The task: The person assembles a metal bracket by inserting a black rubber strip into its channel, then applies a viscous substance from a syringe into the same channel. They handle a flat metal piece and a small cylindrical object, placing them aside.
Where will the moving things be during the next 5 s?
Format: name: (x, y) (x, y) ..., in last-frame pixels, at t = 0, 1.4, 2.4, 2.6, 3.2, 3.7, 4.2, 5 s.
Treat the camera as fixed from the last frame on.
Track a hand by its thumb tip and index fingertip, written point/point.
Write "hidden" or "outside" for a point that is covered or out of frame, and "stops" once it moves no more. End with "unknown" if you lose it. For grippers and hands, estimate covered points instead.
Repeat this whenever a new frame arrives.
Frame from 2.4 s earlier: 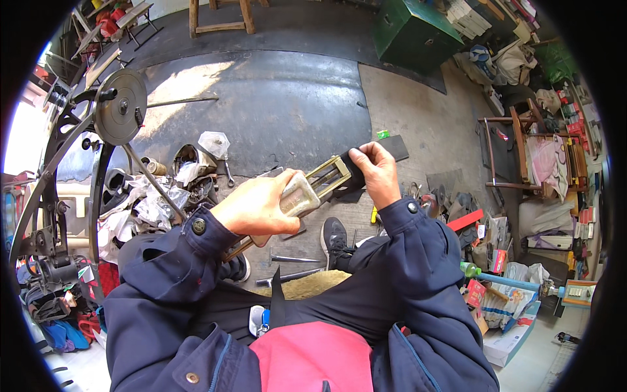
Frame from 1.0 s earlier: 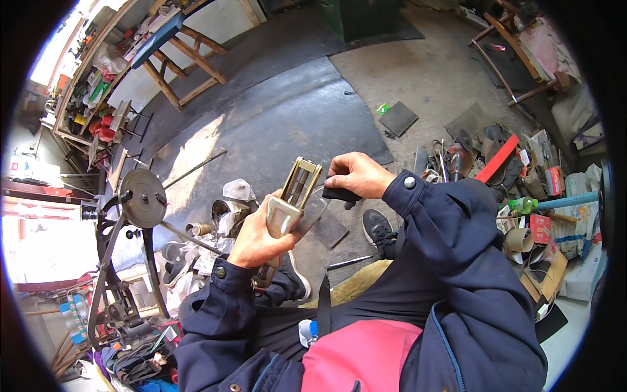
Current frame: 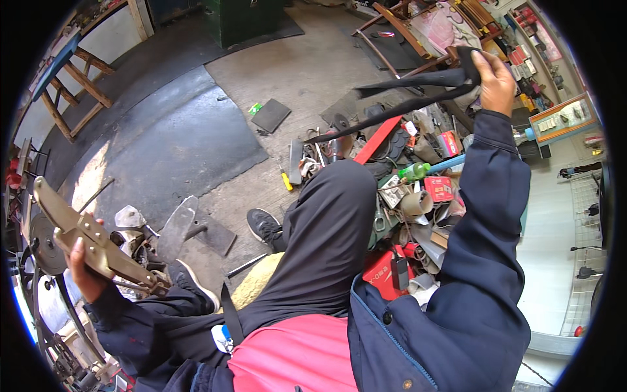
brass-colored metal scissor jack: (90, 242) (162, 205) (173, 220) (176, 222) (173, 221) (174, 228) (170, 232) (160, 225)
left hand: (77, 243)/(78, 216) (162, 241)/(150, 190) (166, 250)/(168, 217) (168, 251)/(168, 219) (166, 250)/(169, 222) (166, 257)/(165, 221) (167, 256)/(163, 221) (160, 253)/(164, 227)
right hand: (473, 50)/(470, 48) (264, 132)/(269, 129) (264, 145)/(268, 145) (264, 145)/(268, 146) (266, 143)/(268, 146) (301, 119)/(301, 125) (325, 171)/(332, 180) (313, 254)/(315, 248)

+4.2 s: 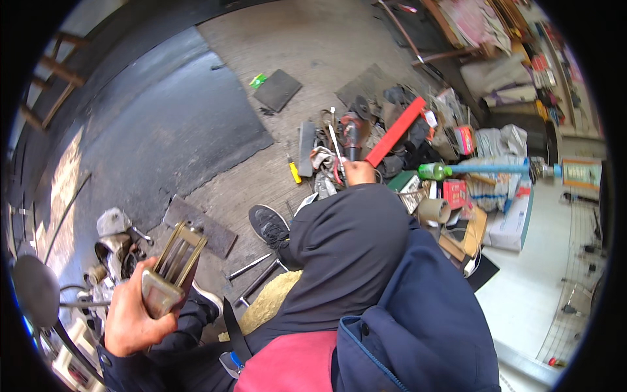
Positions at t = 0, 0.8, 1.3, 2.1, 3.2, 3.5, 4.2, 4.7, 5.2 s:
brass-colored metal scissor jack: (169, 279) (154, 270) (149, 265) (138, 261) (133, 265) (135, 264) (154, 261) (177, 256) (178, 257)
syringe with amber liquid: hidden hidden hidden hidden hidden (425, 259) (397, 298) (442, 246) (258, 323)
left hand: (174, 313)/(157, 263) (163, 305)/(159, 268) (159, 301)/(155, 269) (147, 291)/(141, 266) (138, 293)/(123, 265) (139, 292)/(127, 266) (164, 291)/(158, 257) (178, 297)/(156, 242) (181, 295)/(155, 240)
right hand: (339, 162)/(345, 171) (321, 254)/(323, 246) (311, 261)/(310, 258) (410, 262)/(414, 263) (413, 250)/(419, 244) (422, 255)/(429, 252) (407, 287)/(402, 287) (449, 256)/(451, 236) (314, 364)/(276, 317)

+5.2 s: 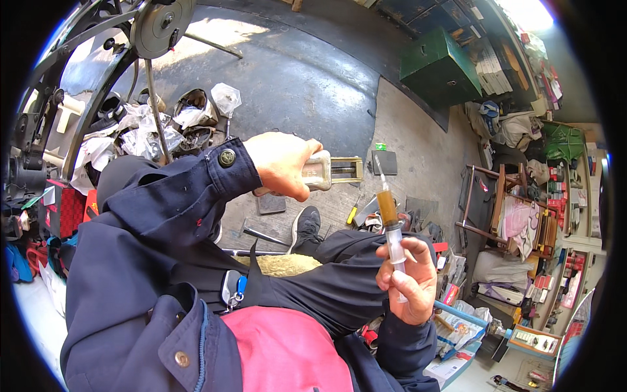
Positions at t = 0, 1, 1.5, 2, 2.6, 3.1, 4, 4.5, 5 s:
syringe with amber liquid: (393, 233) (383, 223) (378, 221) (375, 220) (375, 220) (375, 219) (378, 219) (369, 221) (372, 221)
right hand: (399, 281)/(406, 236) (432, 243)/(391, 229) (439, 240)/(385, 231) (439, 238)/(380, 230) (439, 239)/(379, 230) (439, 240)/(380, 231) (439, 242)/(381, 230) (432, 242)/(371, 230) (433, 244)/(374, 231)

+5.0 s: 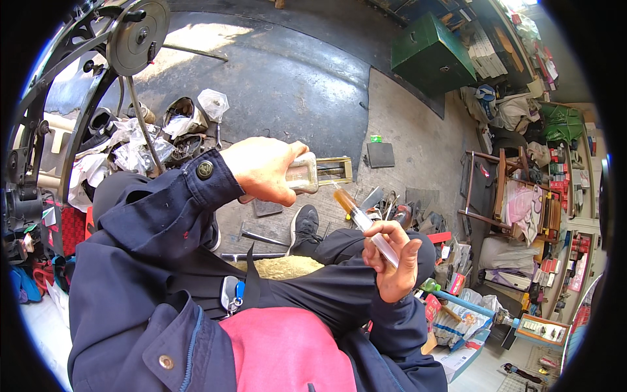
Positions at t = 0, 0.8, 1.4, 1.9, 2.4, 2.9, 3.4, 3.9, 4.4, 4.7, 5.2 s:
brass-colored metal scissor jack: (315, 171) (315, 171) (314, 171) (308, 172) (303, 171) (300, 172) stops
syringe with amber liquid: (362, 221) (369, 222) (371, 220) (354, 224) (361, 222) (370, 220) (373, 218) (380, 218) (386, 217) (391, 217) (398, 219)
right hand: (428, 243)/(366, 231) (430, 243)/(373, 233) (423, 248)/(372, 232) (410, 251)/(352, 235) (416, 239)/(345, 234) (424, 240)/(350, 233) (431, 231)/(354, 231) (430, 223)/(368, 232) (440, 227)/(374, 230) (446, 228)/(379, 228) (454, 242)/(386, 230)

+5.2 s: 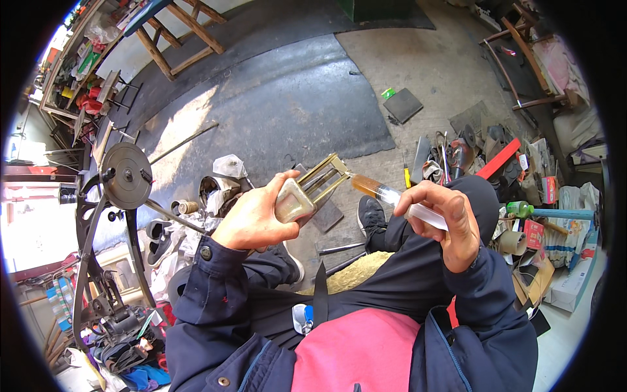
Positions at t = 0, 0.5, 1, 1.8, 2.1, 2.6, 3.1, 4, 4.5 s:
brass-colored metal scissor jack: (303, 195) (300, 192) (287, 181) (267, 181) (263, 181) (268, 183) (295, 180) (301, 195) (301, 198)
syringe with amber liquid: (395, 199) (502, 194) (475, 281) (490, 302) (490, 294) (487, 296) hidden hidden hidden
left hand: (295, 226)/(293, 180) (301, 218)/(298, 172) (279, 208)/(291, 169) (262, 201)/(269, 177) (259, 201)/(265, 180) (265, 205)/(271, 179) (292, 214)/(290, 177) (293, 227)/(290, 177) (297, 229)/(289, 176)
right hand: (469, 200)/(399, 211) (503, 229)/(493, 223) (466, 282)/(478, 275) (491, 296)/(491, 300) (492, 289)/(494, 292) (477, 295)/(478, 296) (472, 254)/(474, 265) (376, 96)/(363, 104) (368, 121)/(361, 98)

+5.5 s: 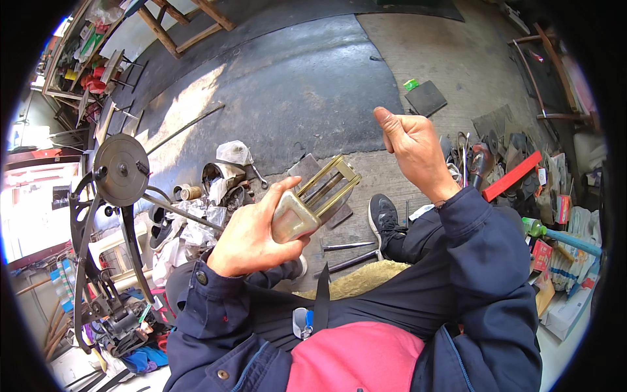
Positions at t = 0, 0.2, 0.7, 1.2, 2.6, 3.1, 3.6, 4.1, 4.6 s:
brass-colored metal scissor jack: (307, 208) (306, 207) (304, 208) (282, 214) (301, 208) (295, 207) (292, 207) (289, 204) (275, 193)
left hand: (297, 241)/(294, 182) (306, 238)/(296, 178) (300, 240)/(295, 181) (280, 246)/(281, 183) (304, 240)/(293, 180) (306, 248)/(288, 176) (305, 254)/(279, 175) (294, 249)/(271, 187) (293, 228)/(266, 189)
right hand: (378, 111)/(394, 152) (376, 115)/(383, 150) (379, 124)/(367, 129) (375, 130)/(361, 125) (375, 138)/(366, 125) (364, 134)/(363, 118) (363, 132)/(363, 116) (348, 131)/(357, 123) (307, 209)/(323, 207)

